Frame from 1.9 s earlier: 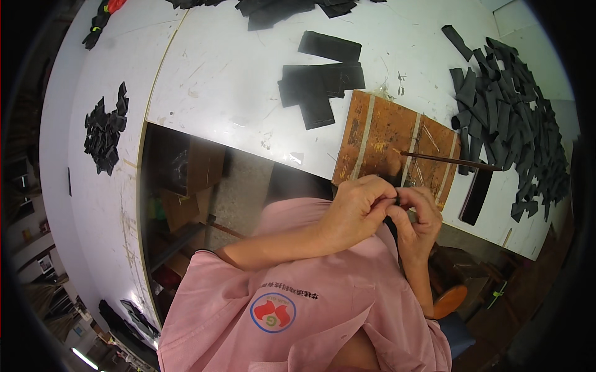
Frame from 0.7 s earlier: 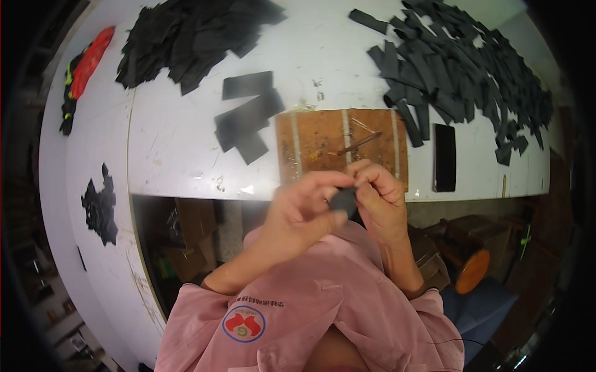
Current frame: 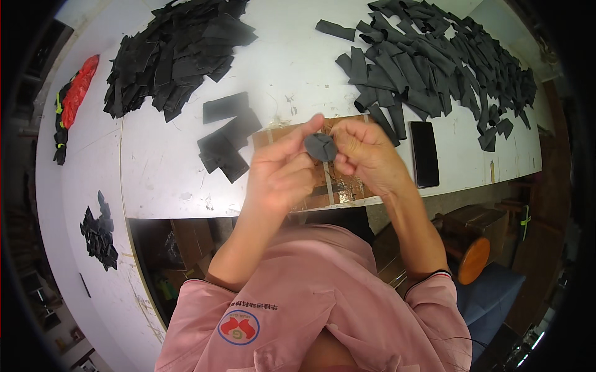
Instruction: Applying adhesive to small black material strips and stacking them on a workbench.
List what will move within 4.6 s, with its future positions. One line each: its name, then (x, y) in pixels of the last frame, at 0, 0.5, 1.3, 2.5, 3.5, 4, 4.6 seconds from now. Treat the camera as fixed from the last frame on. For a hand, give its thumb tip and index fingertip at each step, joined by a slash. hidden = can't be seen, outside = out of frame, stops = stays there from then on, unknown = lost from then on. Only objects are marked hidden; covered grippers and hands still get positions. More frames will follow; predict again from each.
black fabric sleeve strip: (320, 147) (319, 163) (312, 150) (305, 152) (316, 146) hidden hidden
black fabric sleeve strip: (233, 166) (233, 166) (233, 166) (233, 166) (233, 166) (231, 160) (225, 192)
left hand: (289, 143)/(319, 121) (307, 154)/(312, 138) (335, 155)/(334, 141) (281, 144)/(290, 138) (293, 142)/(300, 133) (240, 171)/(234, 162) (240, 212)/(239, 211)
right hand: (336, 131)/(334, 149) (322, 144)/(323, 157) (319, 163)/(328, 154) (312, 168)/(329, 166) (313, 161)/(326, 158) (353, 133)/(339, 140) (334, 182)/(325, 191)

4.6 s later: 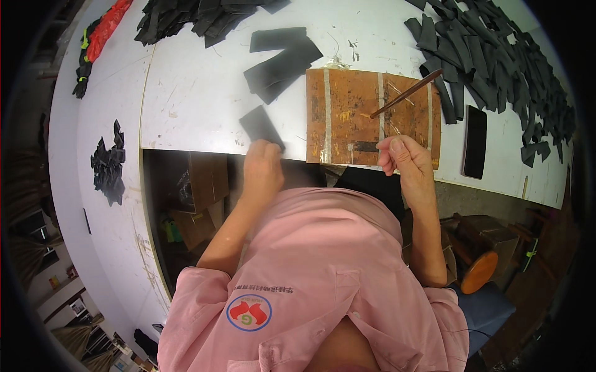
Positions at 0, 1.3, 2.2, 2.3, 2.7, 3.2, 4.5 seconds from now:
black fabric sleeve strip: (262, 129) (350, 224) (357, 155) (360, 143) (364, 140) (374, 168) (397, 98)
left hand: (273, 154)/(274, 152) (333, 200)/(332, 201) (346, 171)/(346, 165) (343, 158)/(341, 149) (351, 159)/(353, 142) (377, 180)/(392, 153) (386, 92)/(385, 65)
right hand: (396, 140)/(381, 149) (336, 214)/(354, 211) (355, 174)/(364, 164) (361, 162)/(365, 156) (366, 166)/(364, 171) (388, 152)/(387, 154) (397, 89)/(391, 102)

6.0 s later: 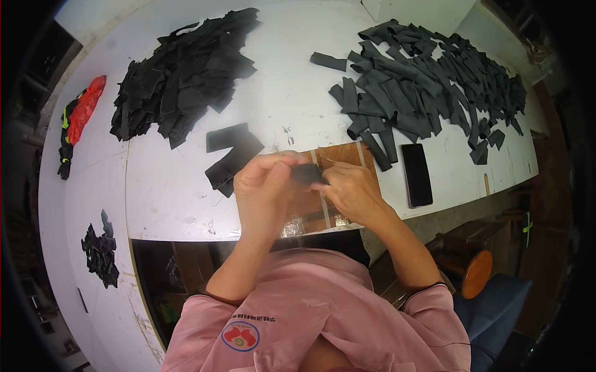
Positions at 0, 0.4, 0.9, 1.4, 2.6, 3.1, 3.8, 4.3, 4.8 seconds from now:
black fabric sleeve strip: (305, 174) (418, 56) hidden hidden hidden hidden hidden hidden hidden
black fabric sleeve strip: (226, 137) (233, 132) (257, 185) (295, 235) (283, 192) (286, 187) (315, 247) (320, 186) (301, 162)
left hand: (281, 168)/(292, 164) (220, 125)/(212, 117) (247, 183)/(240, 186) (272, 228)/(275, 216) (281, 211)/(279, 207) (287, 221)/(286, 203) (300, 259)/(320, 228) (302, 179)/(314, 161) (285, 159)/(309, 138)
right hand: (312, 190)/(329, 187) (389, 86)/(367, 103) (277, 202)/(278, 191) (293, 222)/(305, 223) (299, 214)/(299, 209) (311, 211)/(309, 207) (317, 218)/(317, 224) (334, 171)/(338, 176) (316, 153)/(317, 168)

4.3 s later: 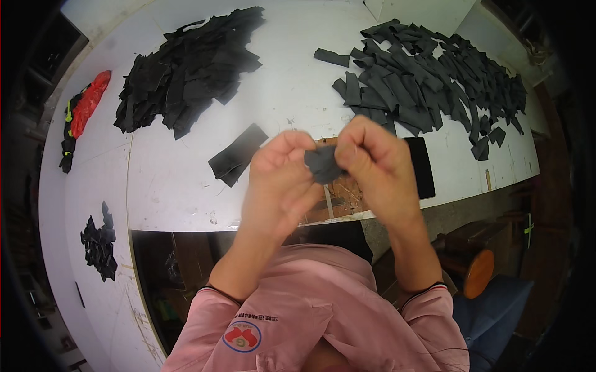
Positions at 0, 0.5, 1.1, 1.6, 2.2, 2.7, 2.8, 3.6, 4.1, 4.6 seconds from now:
black fabric sleeve strip: (323, 164) (304, 145) (312, 152) (339, 154) (307, 156) hidden hidden hidden hidden hidden
black fabric sleeve strip: (237, 154) (237, 154) (237, 154) (237, 154) (237, 154) (244, 153) (239, 148) (235, 152) (236, 167) (254, 183)
black fabric sleeve strip: hidden hidden hidden hidden hidden hidden hidden (232, 172) (256, 187) (256, 187)
left hand: (306, 154)/(317, 138) (288, 142)/(311, 121) (294, 157)/(295, 149) (336, 164)/(338, 159) (285, 140)/(297, 138) (238, 140)/(234, 137) (234, 136)/(231, 135) (203, 138)/(200, 124) (223, 153)/(224, 154) (247, 178)/(247, 177)
right hand: (337, 147)/(341, 154) (319, 136)/(320, 152) (325, 153)/(333, 150) (319, 175)/(327, 172) (312, 175)/(328, 171) (361, 131)/(348, 142) (331, 170)/(325, 178) (246, 139)/(247, 137) (245, 148)/(241, 151) (249, 176)/(253, 172)

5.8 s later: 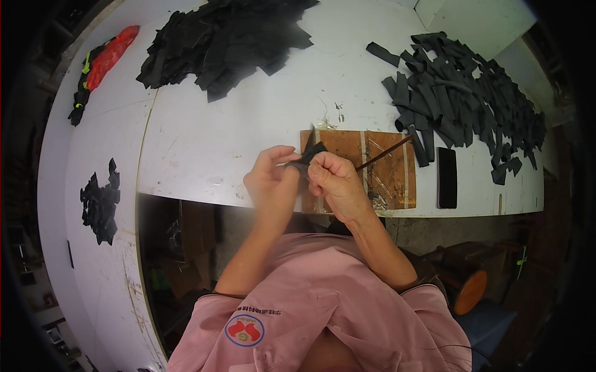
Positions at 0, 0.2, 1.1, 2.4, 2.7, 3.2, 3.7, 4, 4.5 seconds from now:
black fabric sleeve strip: (305, 160) (319, 164) (401, 147) (384, 145) (370, 149) (393, 147) (369, 142) (373, 150) hidden
left hand: (291, 169)/(290, 151) (308, 195)/(317, 164) (371, 110)/(404, 108) (369, 142)/(372, 138) (371, 145)/(369, 134) (396, 161)/(394, 155) (362, 121)/(370, 125) (364, 128)/(367, 132) (293, 168)/(287, 149)
right hand: (315, 162)/(313, 174) (329, 175)/(325, 184) (419, 129)/(414, 144) (392, 142)/(395, 143) (369, 166)/(382, 164) (372, 165)/(374, 157) (368, 165)/(381, 165) (366, 167)/(377, 169) (407, 134)/(397, 139)

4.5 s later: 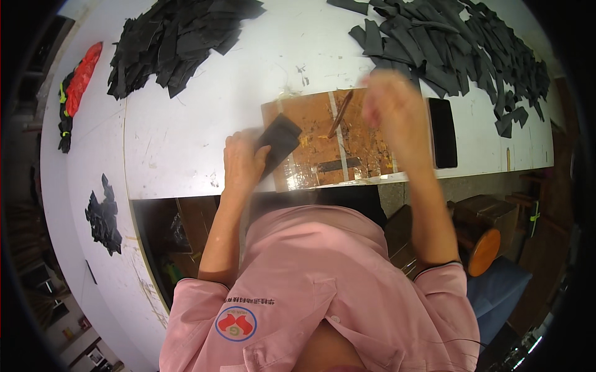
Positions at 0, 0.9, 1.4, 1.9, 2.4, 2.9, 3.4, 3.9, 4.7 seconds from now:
black fabric sleeve strip: (277, 143) (279, 123) (283, 139) (291, 137) (273, 138) (278, 136) (285, 203) (320, 165) (332, 113)
black fabric sleeve strip: (284, 149) (236, 121) (243, 120) stops
left hand: (265, 145)/(254, 127) (229, 136)/(222, 134) (289, 161)/(274, 148) (272, 160)/(272, 162) (273, 146)/(271, 139) (268, 150)/(266, 136) (276, 201)/(287, 160) (297, 155)/(305, 137) (307, 112)/(326, 95)
right hand: (372, 88)/(362, 96) (290, 138)/(298, 145) (288, 158)/(303, 156) (282, 171)/(292, 159) (297, 152)/(299, 147) (285, 149)/(283, 158) (291, 178)/(290, 181) (333, 148)/(341, 153) (340, 100)/(339, 118)

